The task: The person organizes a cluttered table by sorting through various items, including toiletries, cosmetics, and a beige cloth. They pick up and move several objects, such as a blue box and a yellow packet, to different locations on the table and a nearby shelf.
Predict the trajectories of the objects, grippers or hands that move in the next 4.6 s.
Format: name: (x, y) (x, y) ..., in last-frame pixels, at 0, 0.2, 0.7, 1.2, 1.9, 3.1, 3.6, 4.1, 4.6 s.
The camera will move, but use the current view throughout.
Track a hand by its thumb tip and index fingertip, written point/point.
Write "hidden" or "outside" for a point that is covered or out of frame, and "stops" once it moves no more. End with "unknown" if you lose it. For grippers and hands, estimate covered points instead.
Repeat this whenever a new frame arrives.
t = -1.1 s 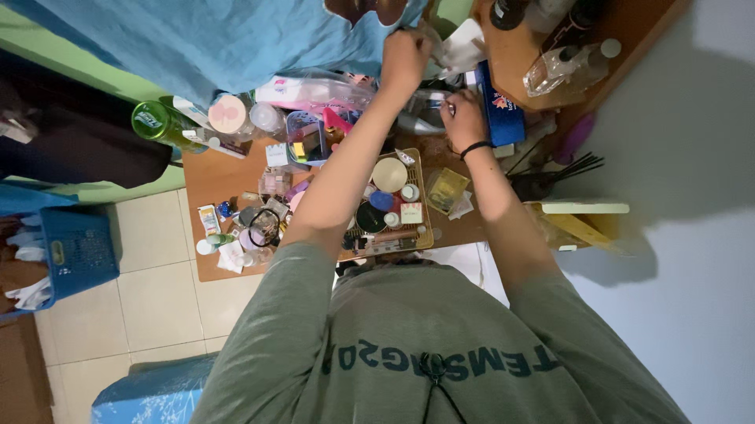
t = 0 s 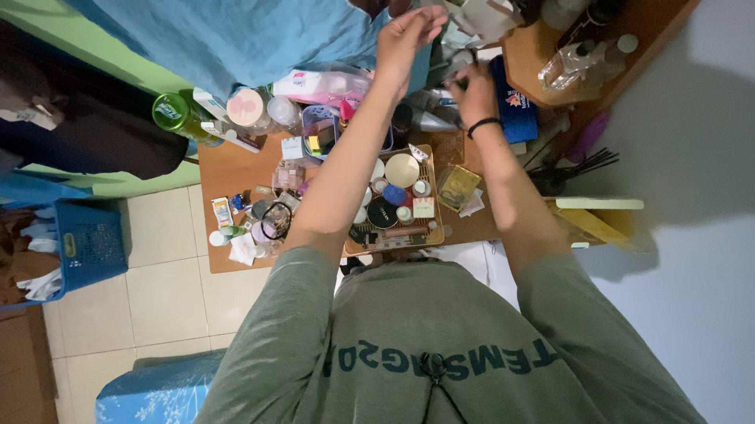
silver-grey zip pouch: (434, 108) (436, 106) (435, 109) (437, 106) (432, 109) (439, 112) (444, 104) (444, 110) (476, 138)
crumpled white plastic packet: (481, 21) (478, 17) (467, 25) (469, 18) (461, 19) (464, 27) (462, 26) (460, 24) (470, 34)
left hand: (422, 14)/(436, 9) (420, 9)/(434, 1) (417, 5)/(430, 0) (415, 5)/outside (404, 4)/outside (407, 0)/outside outside outside (432, 10)/(443, 8)
right hand: (448, 84)/(460, 76) (451, 111)/(465, 94) (461, 123)/(464, 106) (458, 81)/(460, 75) (443, 136)/(455, 85) (438, 114)/(443, 98) (440, 93)/(443, 91) (463, 96)/(468, 103) (500, 137)/(512, 149)

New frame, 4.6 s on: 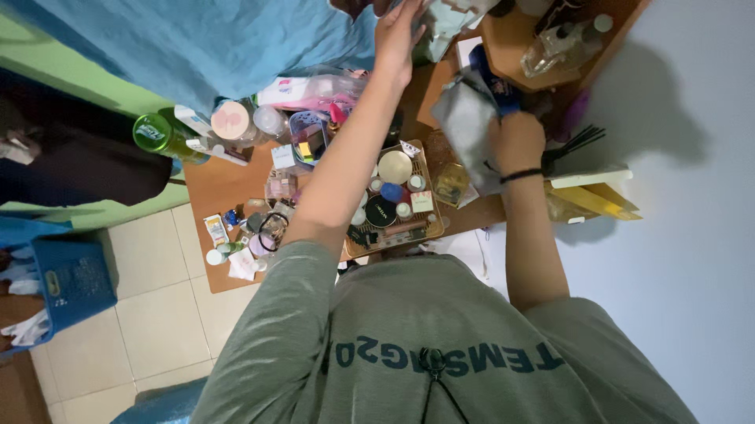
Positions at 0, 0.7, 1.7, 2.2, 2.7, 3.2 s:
silver-grey zip pouch: (467, 124) (473, 145) (479, 143) (476, 142) (478, 144) (478, 154)
crumpled white plastic packet: (451, 21) (438, 34) (436, 36) (432, 28) (434, 34) (458, 79)
left hand: (412, 1)/outside (410, 27)/(417, 23) (442, 55)/(428, 52) (445, 42)/(429, 53) (448, 45)/(430, 47) (460, 68)/(455, 80)
right hand: (491, 120)/(504, 131) (498, 145)/(508, 157) (507, 147)/(515, 158) (503, 150)/(513, 163) (507, 150)/(515, 164) (508, 155)/(514, 166)

